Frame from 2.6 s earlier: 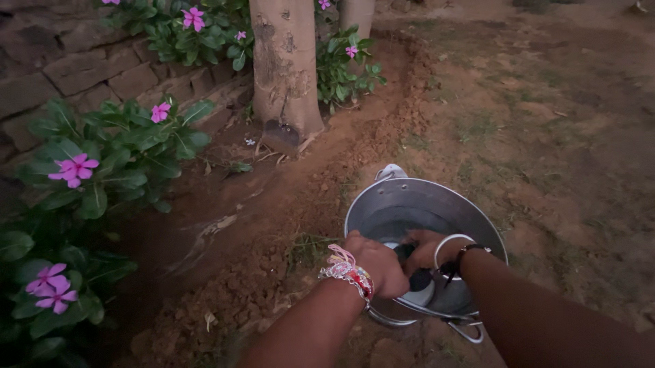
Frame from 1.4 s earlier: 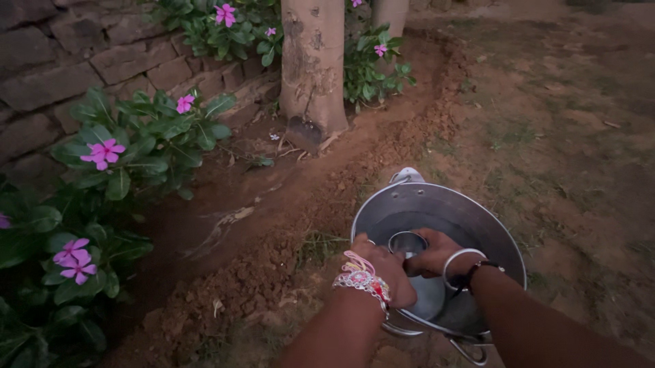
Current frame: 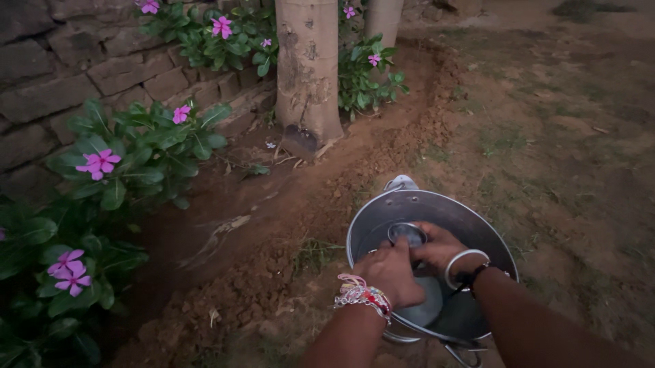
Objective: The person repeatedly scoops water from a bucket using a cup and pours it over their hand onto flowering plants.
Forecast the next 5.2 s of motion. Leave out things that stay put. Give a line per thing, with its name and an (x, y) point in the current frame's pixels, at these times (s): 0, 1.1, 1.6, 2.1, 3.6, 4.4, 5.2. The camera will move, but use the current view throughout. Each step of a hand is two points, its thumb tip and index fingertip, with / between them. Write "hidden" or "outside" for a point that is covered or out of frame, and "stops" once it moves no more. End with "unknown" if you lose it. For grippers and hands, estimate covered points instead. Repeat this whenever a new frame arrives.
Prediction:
small steel cup: (406, 240) (405, 254) (405, 240) (412, 231) (405, 194) (297, 141) (115, 150)
left hand: (413, 291)/(398, 243) (401, 293)/(395, 280) (410, 279)/(396, 246) (415, 260)/(379, 209) (409, 226)/(391, 192) (305, 155)/(289, 132) (90, 152)/(94, 122)
right hand: (406, 254)/(403, 229) (406, 272)/(401, 244) (406, 256)/(399, 229) (410, 247)/(406, 219) (407, 202)/(400, 178) (321, 99)/(314, 114) (138, 105)/(127, 118)

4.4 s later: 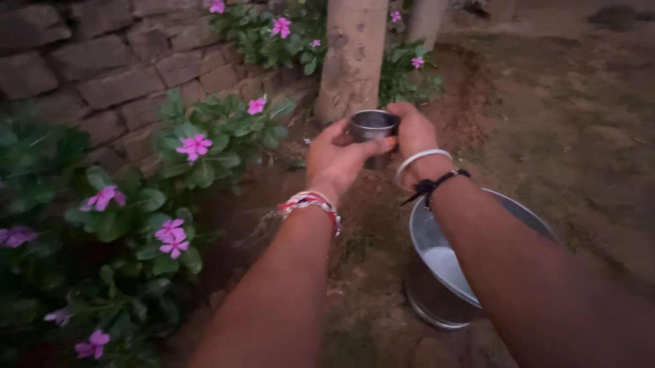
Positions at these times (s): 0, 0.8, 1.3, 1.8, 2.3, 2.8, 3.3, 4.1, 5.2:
small steel cup: (374, 135) (234, 134) (134, 90) (20, 72) outside outside outside outside outside
left hand: (388, 145)/(369, 127) (230, 132)/(223, 111) (142, 79)/(137, 60) (17, 75)/(18, 55) outside outside outside outside outside
right hand: (395, 100)/(385, 113) (253, 98)/(240, 109) (95, 64)/(98, 70) outside outside outside outside outside outside

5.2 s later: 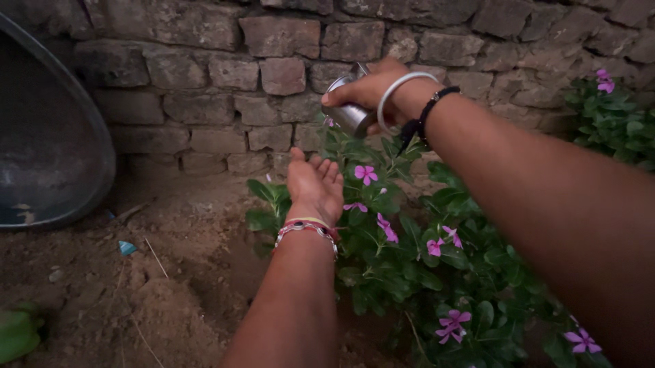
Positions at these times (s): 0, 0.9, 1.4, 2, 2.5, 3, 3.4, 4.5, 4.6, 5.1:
small steel cup: (350, 106) (355, 104) (363, 119) (408, 110) (481, 102) (592, 134) outside outside outside outside
left hand: (293, 149)/(322, 157) (301, 149)/(330, 156) (300, 147)/(330, 155) (334, 127)/(362, 138) (396, 99)/(433, 112) (501, 93)/(528, 116) (607, 140)/(615, 155) outside outside outside
right hand: (326, 102)/(357, 101) (351, 132)/(362, 111) (371, 145)/(351, 100) (403, 139)/(403, 91) (464, 127)/(477, 94) (575, 140)/(595, 94) outside outside outside outside

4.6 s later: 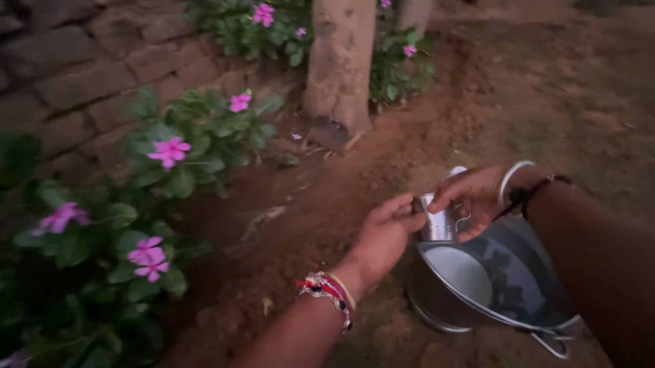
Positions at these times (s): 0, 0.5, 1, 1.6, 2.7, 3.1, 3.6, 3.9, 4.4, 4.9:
small steel cup: (437, 219) (469, 256) (470, 264) (476, 261) (471, 224) (476, 204) (464, 178) (440, 158) (367, 122) (245, 99)
left hand: (418, 215)/(412, 199) (480, 270)/(447, 239) (478, 273)/(444, 266) (481, 278)/(446, 274) (482, 277)/(448, 215) (482, 260)/(450, 194) (466, 211)/(441, 160) (439, 183)/(416, 142) (376, 144)/(349, 98) (270, 123)/(237, 81)
right hand: (436, 207)/(430, 207) (464, 244)/(463, 246) (464, 254)/(458, 260) (473, 267)/(470, 254) (476, 240)/(458, 208) (480, 218)/(464, 189) (465, 187)/(453, 157) (444, 167)/(428, 139) (375, 128)/(367, 102) (237, 102)/(234, 80)

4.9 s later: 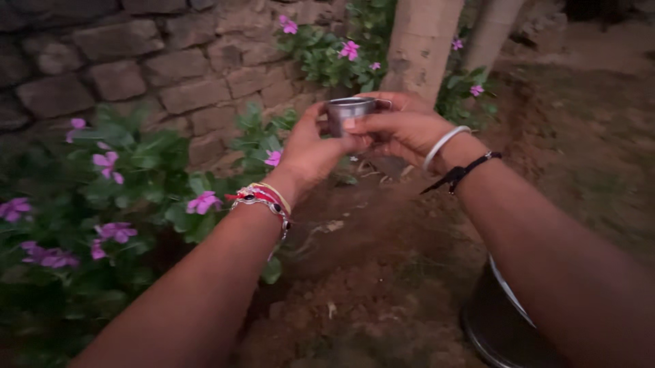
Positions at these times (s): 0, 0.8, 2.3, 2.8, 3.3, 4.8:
small steel cup: (351, 123) (257, 100) (161, 113) (124, 120) (140, 93) (109, 110)
left hand: (368, 143)/(342, 107) (272, 119)/(242, 91) (90, 140)/(110, 140) (72, 141)/(112, 141) (90, 140)/(135, 139) (15, 161)/(95, 154)
right hand: (351, 124)/(345, 107) (247, 93)/(262, 81) (154, 58)/(158, 91) (109, 60)/(125, 99) (112, 66)/(135, 76) (86, 104)/(109, 91)

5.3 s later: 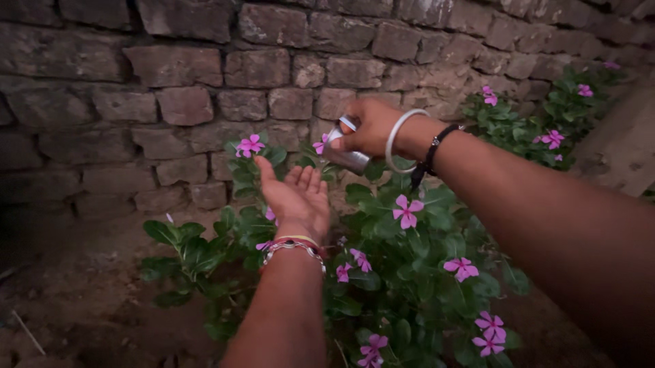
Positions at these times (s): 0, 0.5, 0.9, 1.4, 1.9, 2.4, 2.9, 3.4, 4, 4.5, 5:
small steel cup: (347, 149) (402, 141) (424, 133) (443, 142) (485, 193) (538, 257) (652, 308) outside outside outside outside
left hand: (256, 158)/(299, 166) (295, 161)/(336, 174) (338, 145)/(367, 165) (375, 138)/(393, 157) (444, 133)/(454, 152) (553, 224)/(555, 229) outside/(632, 269) outside outside outside outside
right hand: (334, 147)/(347, 136) (394, 144)/(400, 130) (424, 135)/(425, 125) (443, 146)/(443, 134) (493, 183)/(511, 185) (551, 244)/(550, 243) outside outside outside outside outside

